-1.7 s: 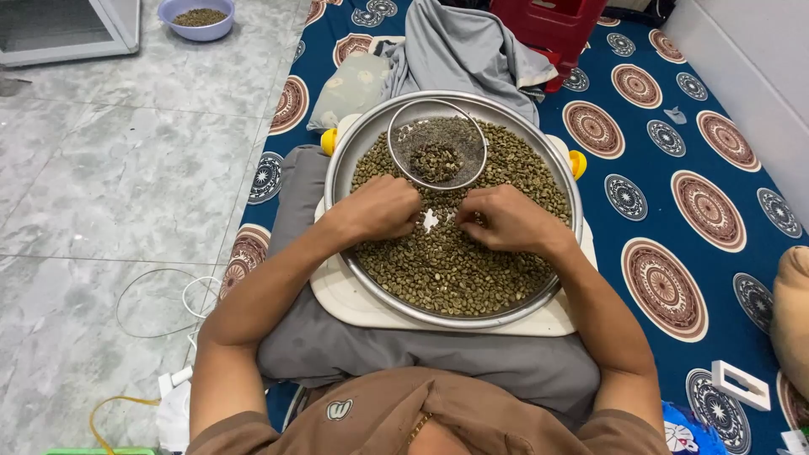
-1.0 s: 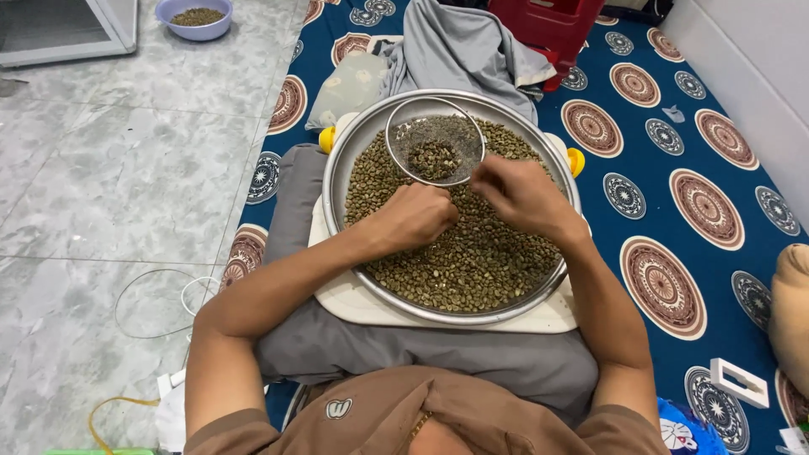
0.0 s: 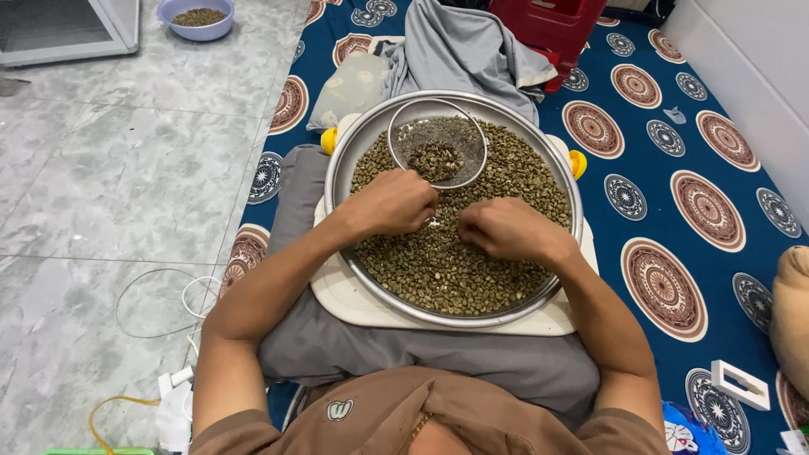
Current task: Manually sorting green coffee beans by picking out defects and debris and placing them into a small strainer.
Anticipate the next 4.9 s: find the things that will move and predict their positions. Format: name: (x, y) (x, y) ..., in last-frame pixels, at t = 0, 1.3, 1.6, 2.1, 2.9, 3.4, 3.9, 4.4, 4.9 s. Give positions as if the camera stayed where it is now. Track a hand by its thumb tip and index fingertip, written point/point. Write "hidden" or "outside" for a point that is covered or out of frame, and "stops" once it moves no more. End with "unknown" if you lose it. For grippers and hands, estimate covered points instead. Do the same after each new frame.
left hand: (426, 211)/(425, 212) (448, 198)/(453, 196) (448, 185)/(455, 187) (444, 237)/(444, 235) (442, 252)/(443, 248) (440, 207)/(446, 208) (430, 248)/(436, 245) (427, 232)/(431, 234) (426, 234)/(434, 237)
right hand: (470, 237)/(471, 238) (472, 248)/(471, 246) (471, 249)/(476, 246) (476, 225)/(475, 225) (463, 239)/(462, 237) (461, 237)/(467, 233) (470, 182)/(453, 141) (470, 234)/(463, 233) (458, 242)/(456, 237)

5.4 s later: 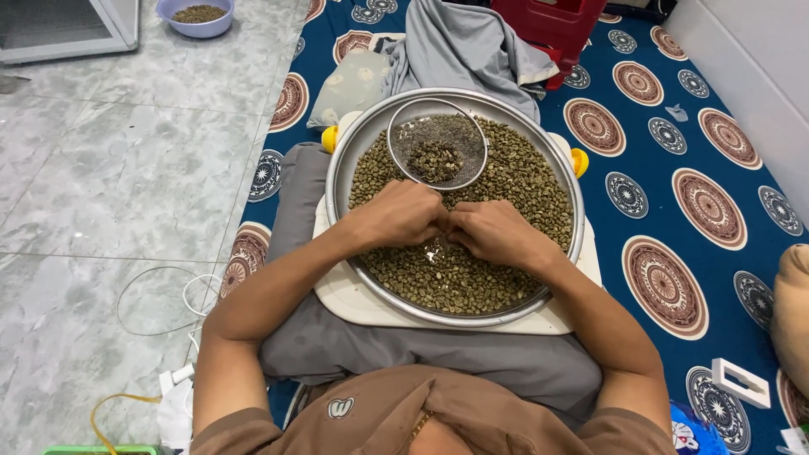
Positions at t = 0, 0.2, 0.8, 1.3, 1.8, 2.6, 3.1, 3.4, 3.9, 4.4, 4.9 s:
left hand: (432, 229)/(439, 231) (431, 233)/(432, 235) (427, 152)/(429, 150) (414, 239)/(415, 236) (432, 225)/(431, 224) (444, 234)/(444, 233) (442, 237)/(438, 236) (447, 172)/(449, 167) (440, 233)/(439, 234) (441, 232)/(444, 231) (450, 233)/(450, 234)
right hand: (455, 237)/(459, 235) (459, 236)/(461, 233) (444, 248)/(447, 246) (461, 228)/(460, 225) (457, 233)/(457, 231) (468, 247)/(472, 243) (476, 233)/(475, 234) (470, 240)/(469, 240) (464, 248)/(466, 243) (484, 166)/(477, 138) (485, 226)/(478, 227)

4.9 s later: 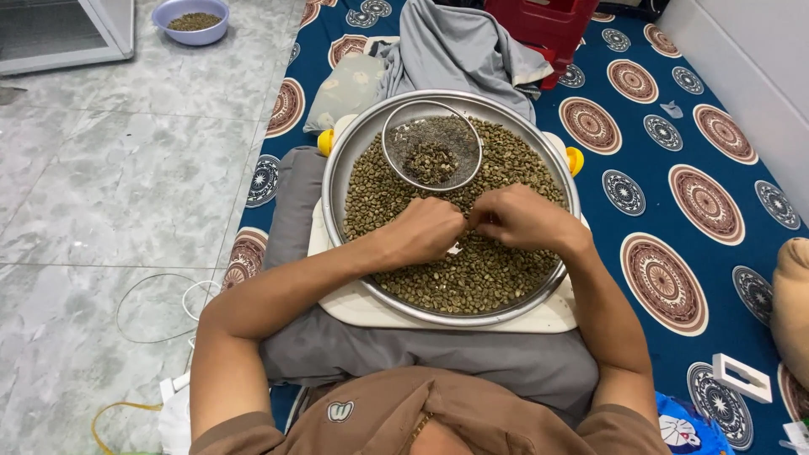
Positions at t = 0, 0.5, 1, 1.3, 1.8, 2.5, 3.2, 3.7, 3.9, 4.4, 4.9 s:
left hand: (447, 233)/(447, 234) (455, 238)/(456, 237) (445, 231)/(443, 230) (440, 165)/(442, 160) (452, 231)/(454, 234) (441, 176)/(449, 173) (442, 234)/(443, 234) (436, 239)/(438, 232) (445, 187)/(442, 182) (426, 218)/(423, 225) (427, 229)/(420, 233)
right hand: (481, 225)/(474, 226) (480, 238)/(479, 238) (477, 227)/(465, 226) (479, 219)/(475, 222) (487, 217)/(476, 216) (471, 244)/(472, 241) (472, 244)/(472, 242) (465, 238)/(464, 237) (455, 242)/(454, 241) (456, 240)/(457, 240) (468, 187)/(457, 180)

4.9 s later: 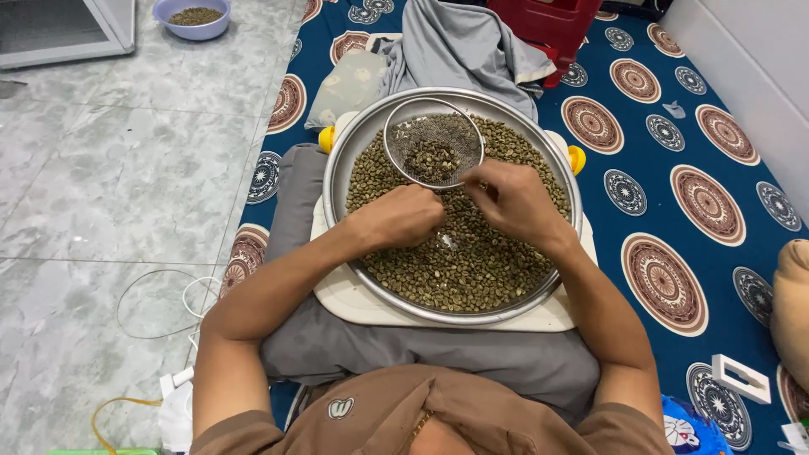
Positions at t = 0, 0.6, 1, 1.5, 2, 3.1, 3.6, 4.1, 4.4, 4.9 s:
left hand: (427, 226)/(421, 230) (441, 200)/(445, 206) (449, 184)/(451, 180) (446, 197)/(441, 207) (447, 209)/(440, 216) (404, 252)/(398, 245) (429, 225)/(424, 225) (422, 177)/(428, 175) (417, 233)/(417, 233) (427, 222)/(431, 222)
right hand: (469, 184)/(458, 178) (468, 222)/(462, 218) (465, 224)/(468, 220) (482, 162)/(468, 131) (476, 224)/(470, 223) (478, 222)/(476, 225) (475, 229)/(475, 230) (469, 237)/(471, 234) (458, 235)/(455, 235) (451, 242)/(454, 240)

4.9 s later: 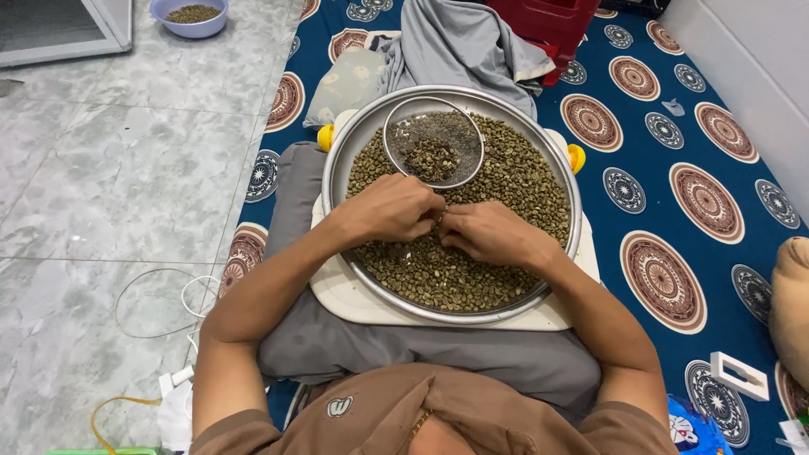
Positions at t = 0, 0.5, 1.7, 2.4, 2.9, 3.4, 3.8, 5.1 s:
left hand: (427, 219)/(432, 220) (435, 160)/(434, 159) (432, 167)/(439, 165) (415, 190)/(425, 187) (410, 176)/(421, 180) (417, 236)/(413, 239) (436, 163)/(437, 162) (412, 232)/(415, 237)
right hand: (451, 239)/(454, 238) (459, 234)/(460, 236) (445, 244)/(452, 238) (452, 228)/(455, 228) (463, 177)/(453, 153) (451, 199)/(450, 183) (460, 187)/(461, 180) (455, 224)/(452, 219)

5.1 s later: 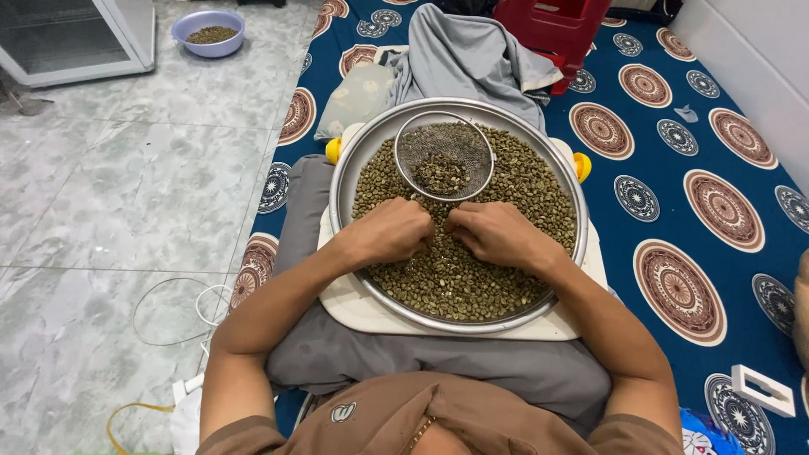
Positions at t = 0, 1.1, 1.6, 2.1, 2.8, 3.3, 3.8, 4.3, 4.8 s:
left hand: (417, 243)/(420, 247) (407, 204)/(410, 210) (414, 234)/(427, 247) (420, 233)/(421, 232) (425, 222)/(426, 223) (426, 223)/(429, 228) (428, 213)/(424, 216) (425, 224)/(427, 223) (424, 225)/(422, 221)
right hand: (460, 234)/(457, 229) (456, 236)/(458, 231) (461, 225)/(456, 219) (459, 237)/(458, 231) (457, 227)/(454, 220) (458, 228)/(454, 223) (451, 232)/(447, 227) (456, 237)/(457, 231) (459, 207)/(451, 204)

